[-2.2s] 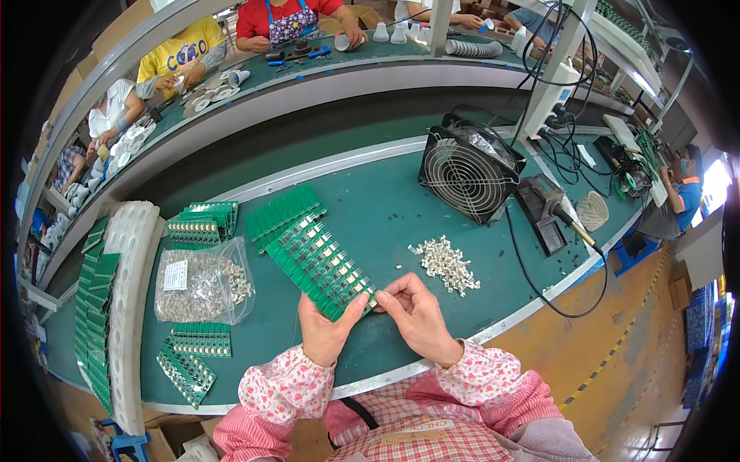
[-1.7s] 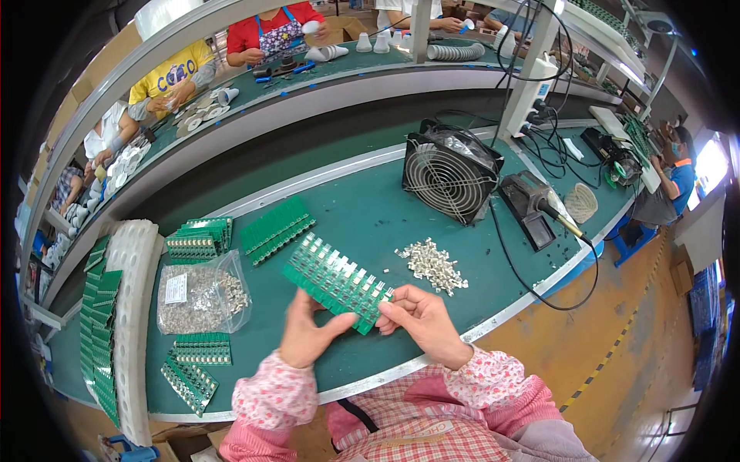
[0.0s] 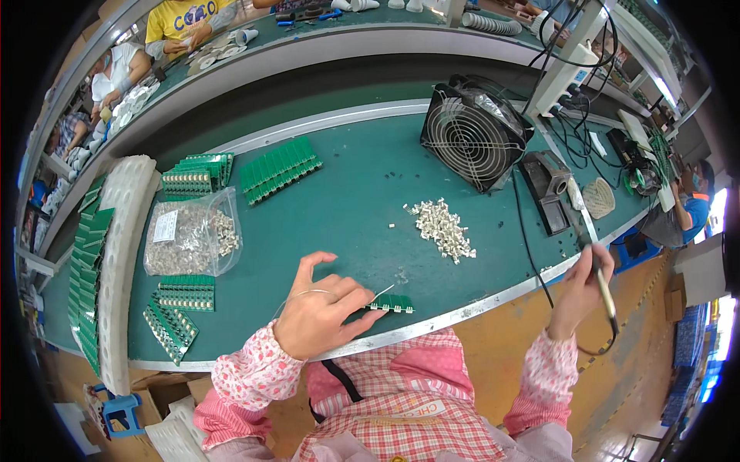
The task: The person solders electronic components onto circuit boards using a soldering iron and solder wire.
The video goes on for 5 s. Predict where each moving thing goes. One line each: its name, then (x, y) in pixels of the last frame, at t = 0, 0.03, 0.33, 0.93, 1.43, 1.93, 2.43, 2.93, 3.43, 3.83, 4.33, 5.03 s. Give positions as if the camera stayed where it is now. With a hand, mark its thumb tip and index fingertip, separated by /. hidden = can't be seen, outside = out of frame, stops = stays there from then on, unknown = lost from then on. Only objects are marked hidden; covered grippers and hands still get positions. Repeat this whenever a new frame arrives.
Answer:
soldering iron: (592, 256) (586, 266) (495, 340) (473, 346) (466, 333) (461, 326) (476, 322) (434, 292) stops
solder wire: (318, 291) (319, 292) (320, 320) (317, 325) (317, 331) (318, 331) (317, 329) (307, 283) (276, 282) (292, 287) (279, 287) (264, 286)
left hand: (373, 311)/(364, 305) (372, 313)/(364, 306) (371, 320)/(364, 317) (371, 325)/(363, 318) (371, 327)/(364, 322) (368, 326)/(364, 320) (371, 327)/(364, 319) (368, 306)/(357, 286) (336, 305)/(321, 277) (355, 306)/(347, 285) (347, 304)/(337, 279) (313, 297)/(307, 287)
right hand: (584, 249)/(588, 242) (581, 262)/(587, 254) (481, 346)/(493, 328) (462, 353)/(474, 338) (452, 329)/(465, 324) (453, 323)/(464, 321) (469, 317)/(477, 310) (414, 308)/(420, 295) (415, 306)/(422, 295) (415, 310)/(420, 298) (412, 311)/(417, 300) (422, 305)/(423, 294)

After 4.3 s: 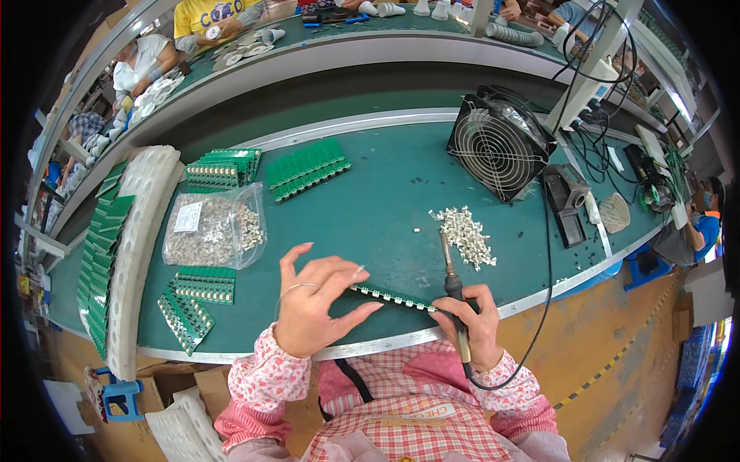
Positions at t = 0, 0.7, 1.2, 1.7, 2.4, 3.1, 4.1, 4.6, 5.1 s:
soldering iron: (456, 297) (461, 292) (464, 292) (475, 294) (458, 346) (468, 335) (469, 302) (463, 295) (465, 295)
solder wire: (305, 284) (288, 282) (312, 294) (318, 299) (316, 317) (314, 322) (318, 293) (277, 286) (285, 292)
left hand: (371, 304)/(364, 280) (336, 296)/(331, 286) (375, 311)/(365, 288) (375, 314)/(368, 303) (374, 325)/(369, 314) (372, 328)/(369, 317) (376, 309)/(367, 299) (337, 304)/(323, 280) (335, 304)/(330, 296)
right hand: (432, 315)/(439, 305) (443, 310)/(445, 299) (445, 309)/(447, 298) (453, 315)/(457, 299) (445, 351)/(458, 336) (449, 330)/(460, 325) (445, 320)/(454, 302) (441, 303)/(449, 292) (448, 305)/(451, 295)

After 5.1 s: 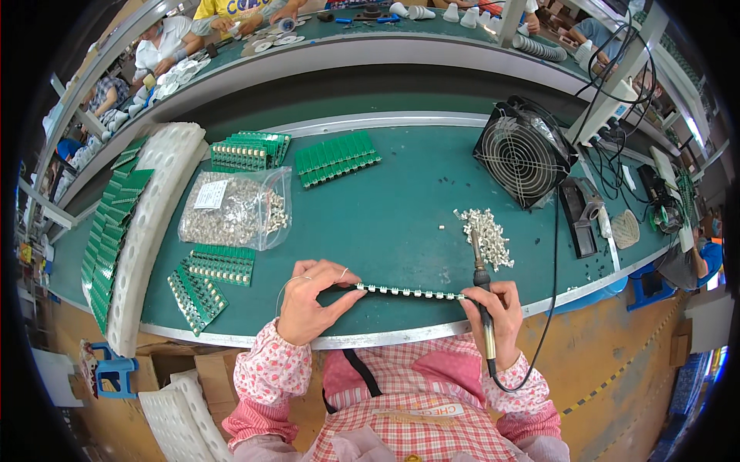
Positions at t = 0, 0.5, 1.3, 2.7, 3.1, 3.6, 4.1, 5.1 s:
green circuit board panel: (410, 292) (409, 301) (409, 310) (411, 303) stops
soldering iron: (483, 293) (482, 307) (481, 321) (523, 342) (521, 341) (526, 342) (514, 345) (523, 340)
solder wire: (306, 276) (304, 295) (317, 346) (387, 319) (387, 318) (387, 317) (382, 314) (373, 319)
left hand: (355, 293)/(352, 284) (354, 311)/(350, 302) (348, 334)/(362, 327) (435, 337)/(428, 339) (436, 337)/(429, 338) (437, 336)/(430, 337) (432, 336)/(423, 337) (424, 338)/(416, 338)
right hand: (466, 302)/(470, 291) (464, 314)/(469, 300) (464, 332)/(466, 314) (516, 339)/(518, 332) (515, 337)/(516, 331) (523, 336)/(525, 331) (508, 341)/(512, 334) (518, 338)/(526, 328)

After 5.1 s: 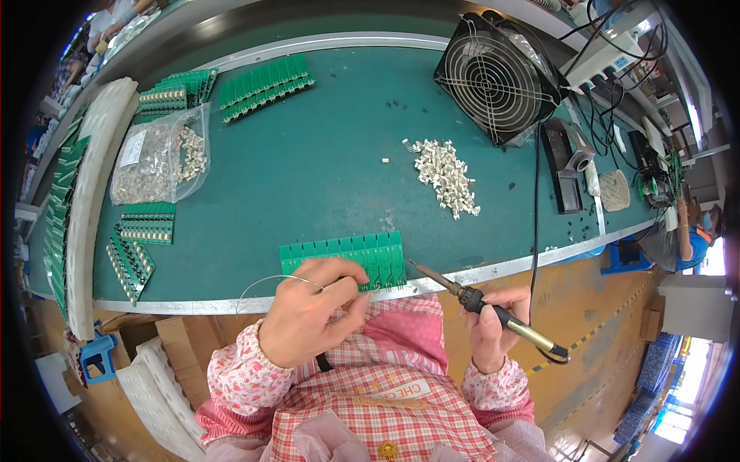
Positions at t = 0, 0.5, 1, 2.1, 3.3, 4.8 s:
soldering iron: (488, 310) (462, 322) (455, 323) (456, 325) (443, 328) (425, 329)
solder wire: (296, 277) (289, 283) (295, 280) (295, 280) hidden (272, 293)
left hand: (360, 301)/(349, 302) (344, 302)/(331, 306) (350, 298)/(336, 305) (351, 299)/(339, 302) unknown
right hand: (482, 308)/(493, 295) (448, 316)/(457, 306) (440, 318)/(450, 309) (443, 320)/(454, 311) (429, 322)/(440, 313) (410, 324)/(420, 315)

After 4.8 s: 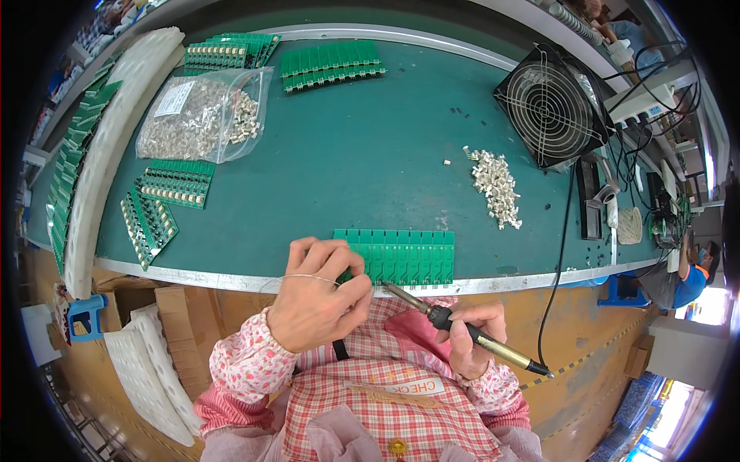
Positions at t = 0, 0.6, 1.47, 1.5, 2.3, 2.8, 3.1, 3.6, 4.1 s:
soldering iron: (462, 328) (469, 329) (449, 330) (449, 330) (408, 329) (452, 330) (442, 331) (435, 334) (433, 332)
solder wire: (312, 276) (304, 277) (308, 277) (308, 277) (319, 334) (279, 280) (282, 279) (285, 278) (278, 274)
left hand: (360, 296)/(351, 294) (349, 293)/(343, 292) (352, 295)/(350, 288) (352, 295)/(350, 288) (364, 345)/(362, 341) (330, 295)/(321, 301) (331, 295)/(321, 302) (333, 293)/(324, 300) (326, 293)/(318, 298)
right hand: (448, 322)/(459, 314) (458, 324)/(466, 316) (434, 324)/(446, 316) (434, 325)/(445, 317) (396, 345)/(385, 336) (435, 325)/(450, 311) (425, 326)/(437, 316) (419, 328)/(433, 319) (416, 330)/(429, 316)

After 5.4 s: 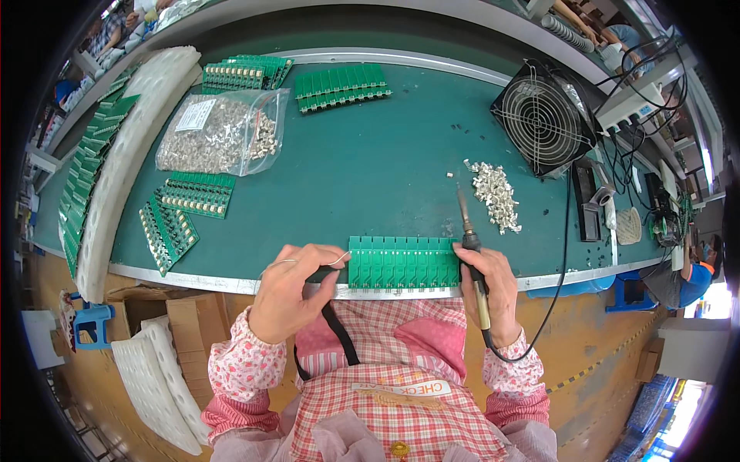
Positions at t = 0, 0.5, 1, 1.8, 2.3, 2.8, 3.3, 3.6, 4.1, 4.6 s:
green circuit board panel: (404, 263) (405, 254) (405, 243) (406, 239) (360, 66) (348, 75) stops
soldering iron: (474, 263) (488, 262) (495, 259) (497, 259) (513, 260) (523, 292) (658, 267) (629, 232) (619, 213) (619, 213)
solder wire: (291, 261) (336, 242) (335, 224) (337, 226) (293, 75) (257, 155) hidden hidden hidden (348, 211)
green circuit board panel: (168, 236) (168, 236) (168, 236) (168, 236) (168, 236) (168, 236) (163, 226) (161, 240) (130, 240) (380, 258)
left hand: (334, 277)/(337, 267) (333, 256)/(338, 248) (343, 243)/(343, 227) (345, 239)/(346, 227) (318, 80)/(320, 72) (305, 148)/(304, 147) (157, 213)/(135, 241) (150, 234)/(143, 244) (121, 241)/(115, 245) (378, 247)/(376, 231)
right hand: (468, 266)/(467, 249) (467, 262)/(470, 248) (462, 256)/(473, 240) (464, 254)/(474, 241) (474, 255)/(486, 243) (503, 266)/(506, 253) (633, 253)/(630, 250) (618, 218)/(610, 213) (600, 239)/(593, 223) (418, 255)/(420, 237)

